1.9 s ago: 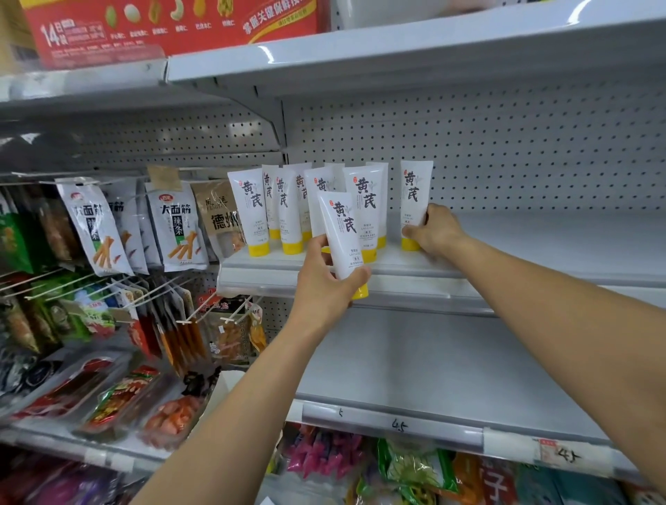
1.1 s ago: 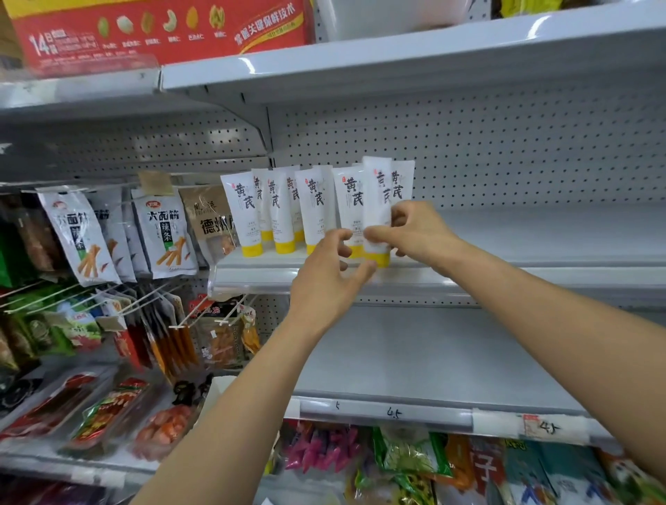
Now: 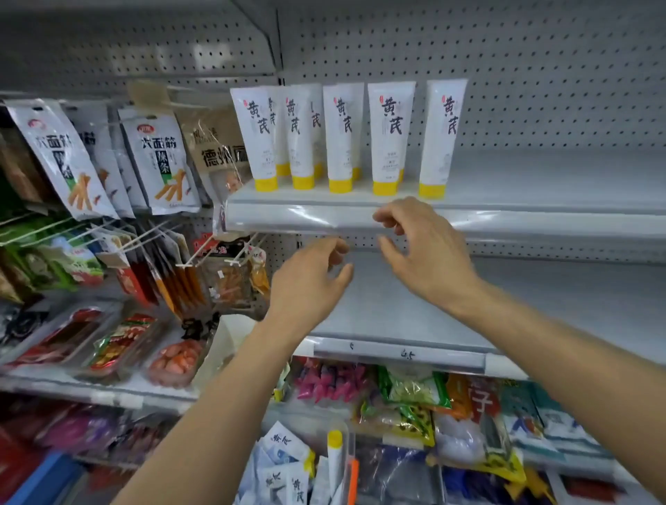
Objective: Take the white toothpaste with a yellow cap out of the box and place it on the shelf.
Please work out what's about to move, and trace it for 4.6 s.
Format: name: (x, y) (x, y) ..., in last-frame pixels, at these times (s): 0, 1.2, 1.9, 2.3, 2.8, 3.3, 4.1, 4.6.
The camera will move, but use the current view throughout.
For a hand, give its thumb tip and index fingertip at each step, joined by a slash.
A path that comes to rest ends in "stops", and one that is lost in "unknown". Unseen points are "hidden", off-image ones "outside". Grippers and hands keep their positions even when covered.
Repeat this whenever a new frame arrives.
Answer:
white toothpaste tube with yellow cap: hidden outside (337, 403) (381, 338) (382, 268) (505, 173) (491, 136) (486, 131)
white toothpaste tube with yellow cap: hidden outside (270, 426) (340, 354) (329, 280) (384, 236) (439, 193) (427, 191)
left hand: (352, 262)/(349, 248) outside (269, 422)/(263, 417) (336, 330)/(334, 317) (340, 244)/(335, 241) (399, 189)/(397, 194) (439, 163)/(431, 151) (425, 162)/(420, 151)
right hand: (382, 234)/(378, 215) outside (336, 389)/(352, 386) (396, 323)/(394, 339) (384, 291)/(388, 300) (480, 197)/(475, 216) (473, 162)/(478, 156) (474, 156)/(503, 133)

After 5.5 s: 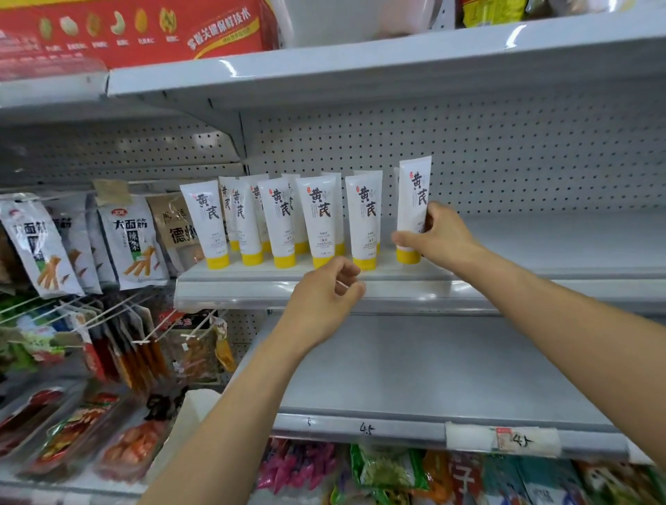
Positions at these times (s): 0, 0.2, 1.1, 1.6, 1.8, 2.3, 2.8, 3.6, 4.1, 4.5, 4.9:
white toothpaste tube with yellow cap: hidden hidden outside outside outside outside outside (334, 444) (501, 244) (472, 204) (450, 208)
white toothpaste tube with yellow cap: hidden hidden outside outside outside outside outside (276, 423) (405, 310) (411, 286) (398, 276)
left hand: (361, 282)/(360, 273) (358, 286)/(356, 279) (276, 390)/(276, 384) outside outside outside outside (297, 385)/(287, 378) (397, 276)/(394, 262) (402, 254)/(402, 242) (392, 246)/(387, 237)
right hand: (392, 236)/(409, 218) (392, 243)/(407, 226) (313, 381)/(308, 362) outside outside outside outside (332, 453)/(331, 442) (474, 262)/(479, 234) (449, 223)/(465, 195) (432, 225)/(451, 199)

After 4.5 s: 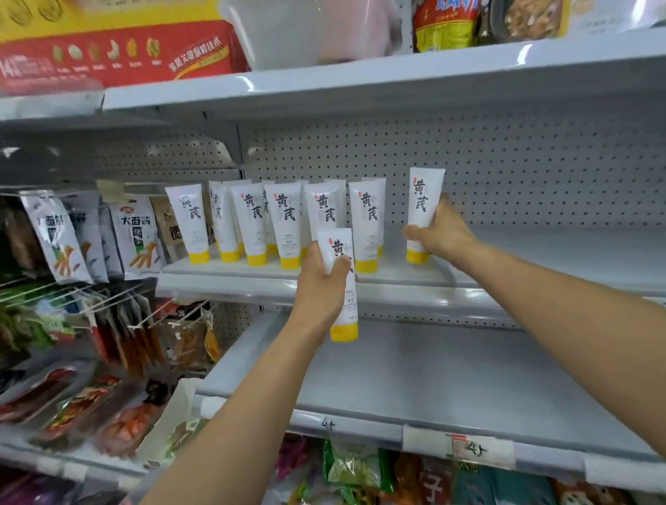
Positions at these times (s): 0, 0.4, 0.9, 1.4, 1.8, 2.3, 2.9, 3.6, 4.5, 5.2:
white toothpaste tube with yellow cap: (340, 284) (335, 276) (336, 278) (355, 265) (412, 212) (410, 224) stops
left hand: (343, 256)/(344, 245) (338, 248)/(336, 240) (338, 251)/(336, 241) (357, 245)/(353, 239) (351, 289)/(349, 275) (339, 298)/(337, 289) (274, 365)/(276, 356) outside outside outside
right hand: (402, 230)/(421, 205) (394, 232)/(416, 208) (407, 229)/(414, 215) (345, 315)/(355, 291) (395, 256)/(404, 231) (393, 265)/(405, 244) (344, 302)/(347, 264) outside outside outside

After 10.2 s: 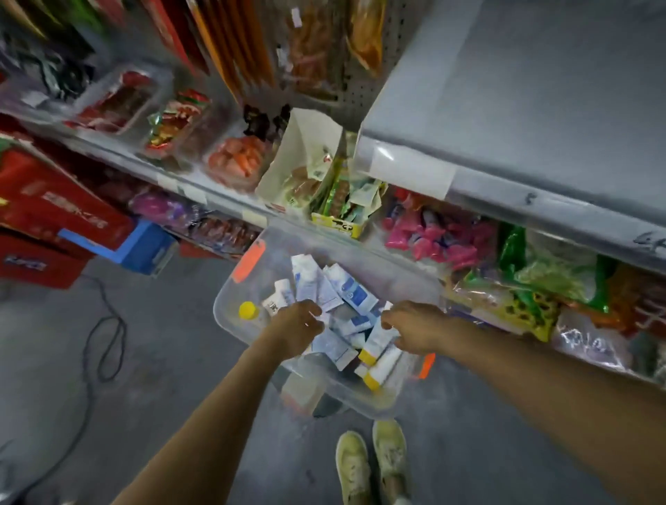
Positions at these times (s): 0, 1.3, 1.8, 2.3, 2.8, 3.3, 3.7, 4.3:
white toothpaste tube with yellow cap: (380, 337) (380, 329) (376, 315) (400, 271) outside hidden hidden hidden
white toothpaste tube with yellow cap: (258, 312) (280, 324) (301, 312) (309, 259) outside hidden hidden hidden
left hand: (320, 323)/(318, 314) (300, 314)/(285, 307) (321, 317)/(318, 309) (339, 260)/(338, 256) outside unknown
right hand: (396, 336)/(386, 324) (391, 357)/(378, 346) (366, 331)/(375, 308) (420, 264)/(434, 265) outside unknown

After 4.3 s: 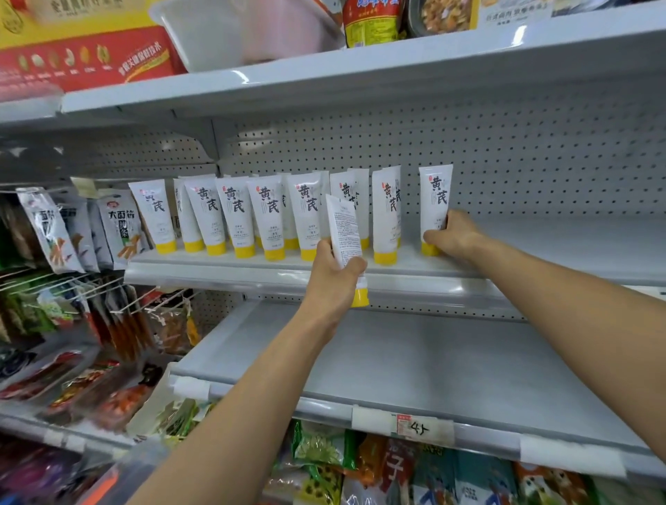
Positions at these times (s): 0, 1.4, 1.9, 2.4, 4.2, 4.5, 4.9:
white toothpaste tube with yellow cap: (348, 248) (406, 224) (435, 211) (434, 214) hidden hidden hidden
left hand: (360, 256)/(346, 235) (428, 235)/(404, 215) (363, 314)/(355, 290) (359, 315)/(352, 294) outside outside outside
right hand: (428, 234)/(429, 224) (394, 266)/(403, 243) (425, 245)/(429, 230) (425, 251)/(427, 234) outside outside outside

